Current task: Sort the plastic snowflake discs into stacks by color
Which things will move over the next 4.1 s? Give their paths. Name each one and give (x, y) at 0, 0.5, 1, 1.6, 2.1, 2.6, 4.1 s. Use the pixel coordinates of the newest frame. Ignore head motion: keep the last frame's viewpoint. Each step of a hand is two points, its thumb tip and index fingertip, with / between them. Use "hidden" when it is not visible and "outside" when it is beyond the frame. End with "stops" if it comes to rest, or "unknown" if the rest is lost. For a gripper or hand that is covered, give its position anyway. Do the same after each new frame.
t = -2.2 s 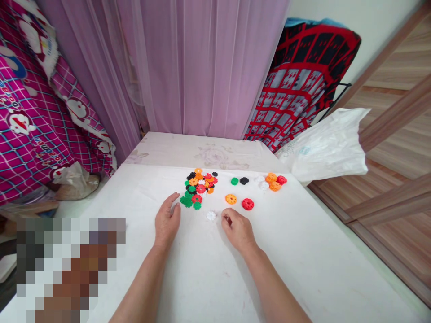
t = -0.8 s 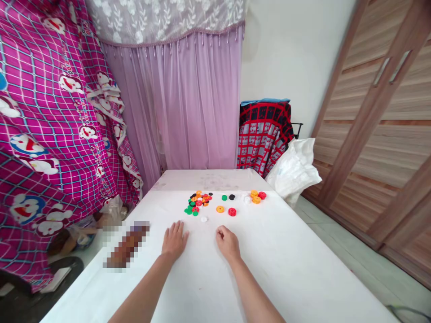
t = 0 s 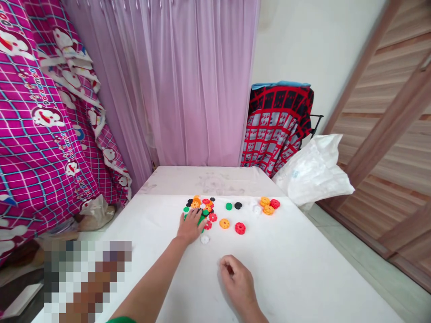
left hand: (204, 220)/(201, 210) (205, 202)/(202, 196) (207, 220)/(210, 212) (190, 224)/(191, 214) (176, 230)/(179, 220) stops

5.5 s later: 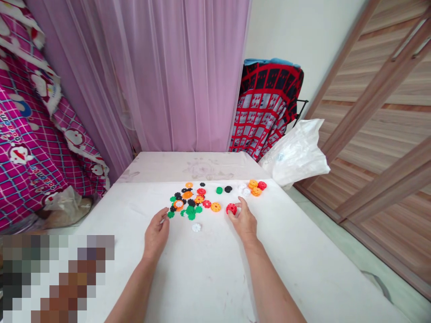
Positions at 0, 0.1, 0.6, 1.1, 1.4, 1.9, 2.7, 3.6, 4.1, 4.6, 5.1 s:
red snowflake disc: (207, 204) (207, 204) (207, 204) (204, 204) (232, 199) (233, 206) hidden hidden hidden hidden hidden
orange snowflake disc: (199, 199) (199, 199) (199, 199) (199, 199) (199, 199) (199, 199) (199, 199) (211, 195) (215, 205) hidden hidden
right hand: (231, 210)/(238, 198) (231, 210)/(239, 198) (213, 207)/(213, 201) (205, 207)/(205, 199) (230, 204)/(232, 194) (232, 209)/(233, 198) (216, 205)/(211, 203) (210, 199)/(212, 188) (217, 207)/(216, 195) (209, 194)/(206, 190) (203, 195)/(201, 188)

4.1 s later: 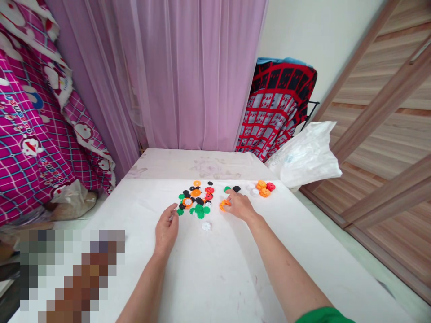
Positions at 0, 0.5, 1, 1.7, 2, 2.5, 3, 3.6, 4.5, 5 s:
red snowflake disc: (209, 190) (209, 190) (209, 190) (218, 187) (240, 198) (242, 205) hidden hidden hidden hidden
right hand: (226, 206)/(225, 194) (217, 193)/(214, 189) (210, 194)/(208, 187) (218, 191)/(217, 183) (240, 201)/(237, 192) (243, 209)/(240, 200) (223, 199)/(217, 199) (216, 196)/(212, 198) (216, 199)/(209, 193) (213, 199)/(209, 190)

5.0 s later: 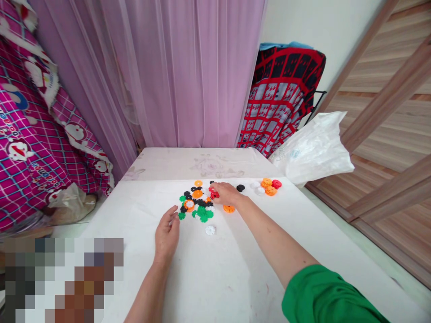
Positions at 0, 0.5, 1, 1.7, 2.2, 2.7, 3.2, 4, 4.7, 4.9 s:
stack of red snowflake discs: (245, 211) (245, 211) (245, 211) (245, 211) (245, 211) (245, 211) (246, 211) (285, 204) (283, 204) (281, 203)
red snowflake disc: (215, 195) (248, 205) hidden hidden hidden hidden hidden hidden hidden hidden
red snowflake disc: (211, 189) (211, 189) (211, 189) (210, 189) (239, 192) (245, 207) hidden hidden hidden hidden
right hand: (216, 199)/(211, 190) (250, 210)/(244, 200) (240, 199)/(234, 195) (209, 191)/(211, 186) (239, 196)/(236, 186) (247, 212)/(242, 198) (250, 217)/(243, 212) (285, 210)/(279, 203) (282, 207)/(287, 206) (282, 207)/(286, 205)

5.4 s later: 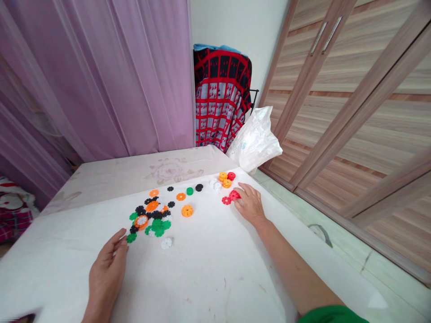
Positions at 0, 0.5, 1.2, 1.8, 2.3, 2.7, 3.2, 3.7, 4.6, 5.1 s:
stack of red snowflake discs: (234, 195) (238, 194) (233, 200) (229, 203) (231, 199) stops
left hand: (125, 242)/(123, 232) (181, 247)/(184, 233) (220, 208)/(214, 200) (210, 230)/(210, 217) stops
right hand: (239, 201)/(236, 190) (235, 192)/(241, 188) (233, 199)/(230, 192) (232, 209)/(222, 202) (233, 203)/(227, 195) (232, 201)/(229, 194) (235, 201)/(231, 194) (231, 202)/(228, 195) (231, 198)/(229, 194) (231, 198)/(229, 194)

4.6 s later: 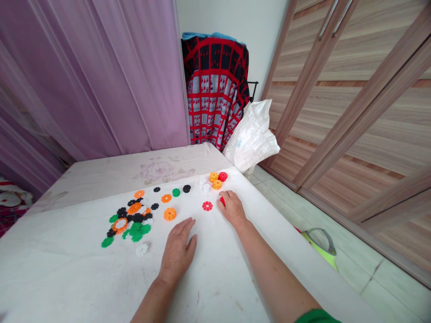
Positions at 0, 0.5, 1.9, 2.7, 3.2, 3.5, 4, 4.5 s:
left hand: (192, 235)/(195, 221) (192, 235)/(195, 221) (181, 245)/(185, 231) stops
right hand: (220, 200)/(219, 195) (220, 200)/(219, 196) (226, 197)/(228, 186) (228, 208)/(221, 201) (228, 209)/(222, 202) (224, 212)/(215, 198) (215, 210)/(215, 203) (219, 213)/(214, 211)

